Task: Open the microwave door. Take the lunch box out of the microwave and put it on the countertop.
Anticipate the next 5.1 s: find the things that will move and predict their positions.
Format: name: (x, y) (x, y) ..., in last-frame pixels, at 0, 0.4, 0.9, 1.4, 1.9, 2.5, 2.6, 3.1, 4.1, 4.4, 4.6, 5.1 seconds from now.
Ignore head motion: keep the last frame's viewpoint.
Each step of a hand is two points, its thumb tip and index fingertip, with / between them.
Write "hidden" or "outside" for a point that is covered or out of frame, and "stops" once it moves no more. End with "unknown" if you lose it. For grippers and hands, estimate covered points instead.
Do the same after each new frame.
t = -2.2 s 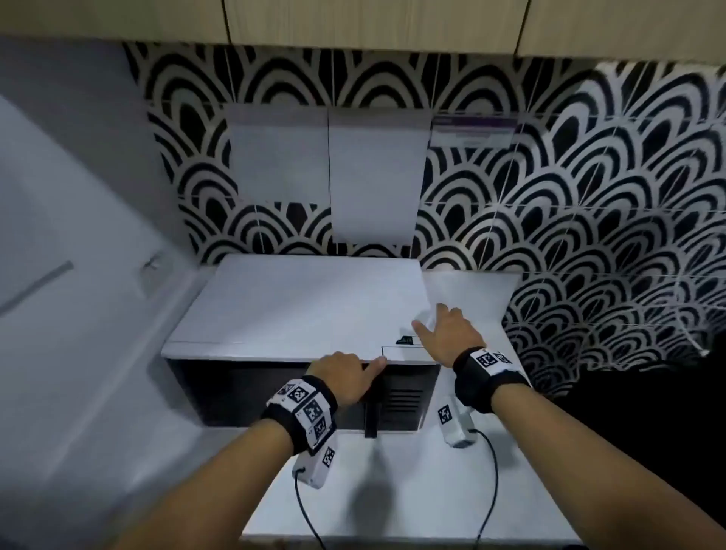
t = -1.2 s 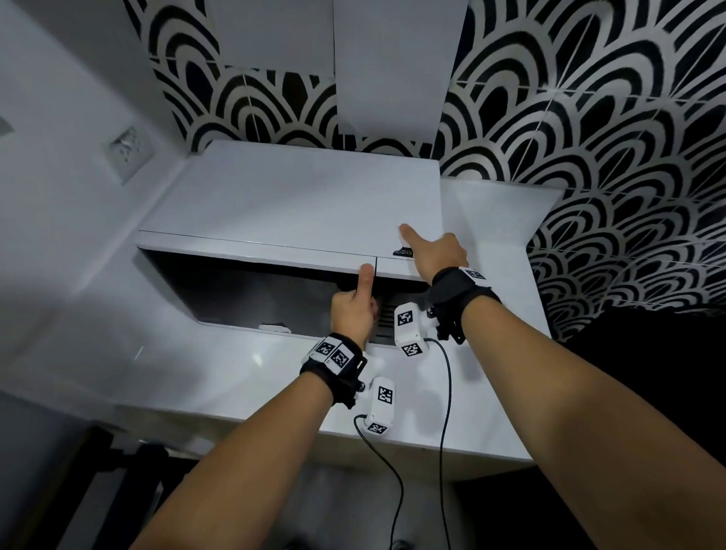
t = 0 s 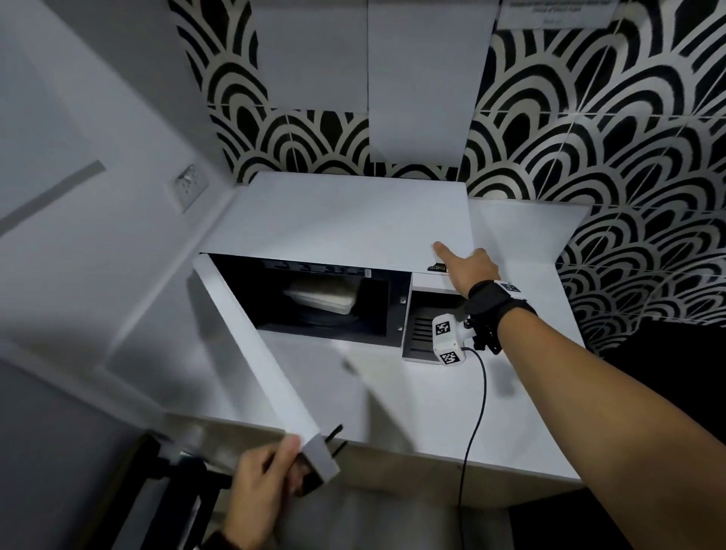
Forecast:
white microwave door with dark window: (256, 357) (209, 394) (176, 392) (176, 372) stops
clear plastic lunch box of rice: (323, 294) (323, 294) (323, 294) (323, 294) (323, 297) (324, 321) (329, 339) (421, 397) (548, 325) (530, 300) (523, 290) (516, 285)
left hand: (295, 434)/(294, 491) (150, 508)/(165, 478) (190, 473)/(147, 429) (294, 306)/(293, 305) (294, 292)/(294, 292) (282, 322)/(282, 321) (289, 325)/(291, 328) (396, 376)/(402, 373) (525, 314)/(533, 314) (511, 287)/(508, 289) (503, 280)/(496, 283) (497, 273)/(494, 278)
right hand: (437, 240)/(470, 256) (437, 243)/(468, 257) (446, 257)/(469, 262) (336, 343)/(341, 346) (346, 296)/(348, 304) (356, 325)/(364, 322) (360, 334)/(367, 325) (457, 401)/(444, 397) (578, 314)/(559, 322) (555, 293)/(542, 299) (544, 281)/(535, 288) (537, 276)/(526, 285)

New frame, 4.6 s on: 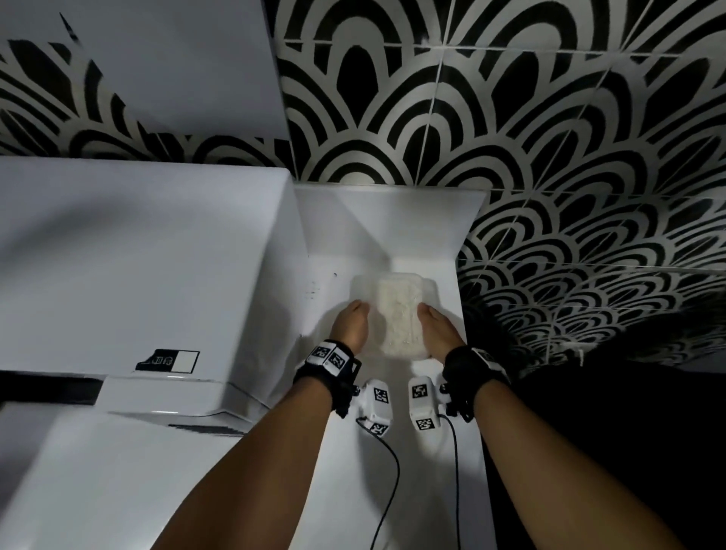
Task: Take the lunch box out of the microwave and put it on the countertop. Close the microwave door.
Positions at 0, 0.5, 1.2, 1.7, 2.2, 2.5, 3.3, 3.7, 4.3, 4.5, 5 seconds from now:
white microwave door with dark window: outside outside outside outside outside outside (94, 418) (130, 381) (162, 333) (146, 334) (131, 337)
left hand: (367, 306)/(366, 304) (365, 291)/(368, 293) (373, 308)/(365, 296) (265, 461)/(302, 428) outside outside outside outside (28, 455)/outside (54, 425)/(67, 521) (62, 415)/(64, 507)
right hand: (421, 304)/(416, 308) (417, 293)/(410, 301) (428, 345)/(433, 336) (281, 438)/(266, 432) (155, 330)/(240, 320) (156, 320)/(253, 323) (141, 326)/(266, 316) (130, 326)/(253, 320) (141, 322)/(260, 313) (125, 325)/(253, 314) (147, 321)/(263, 309)

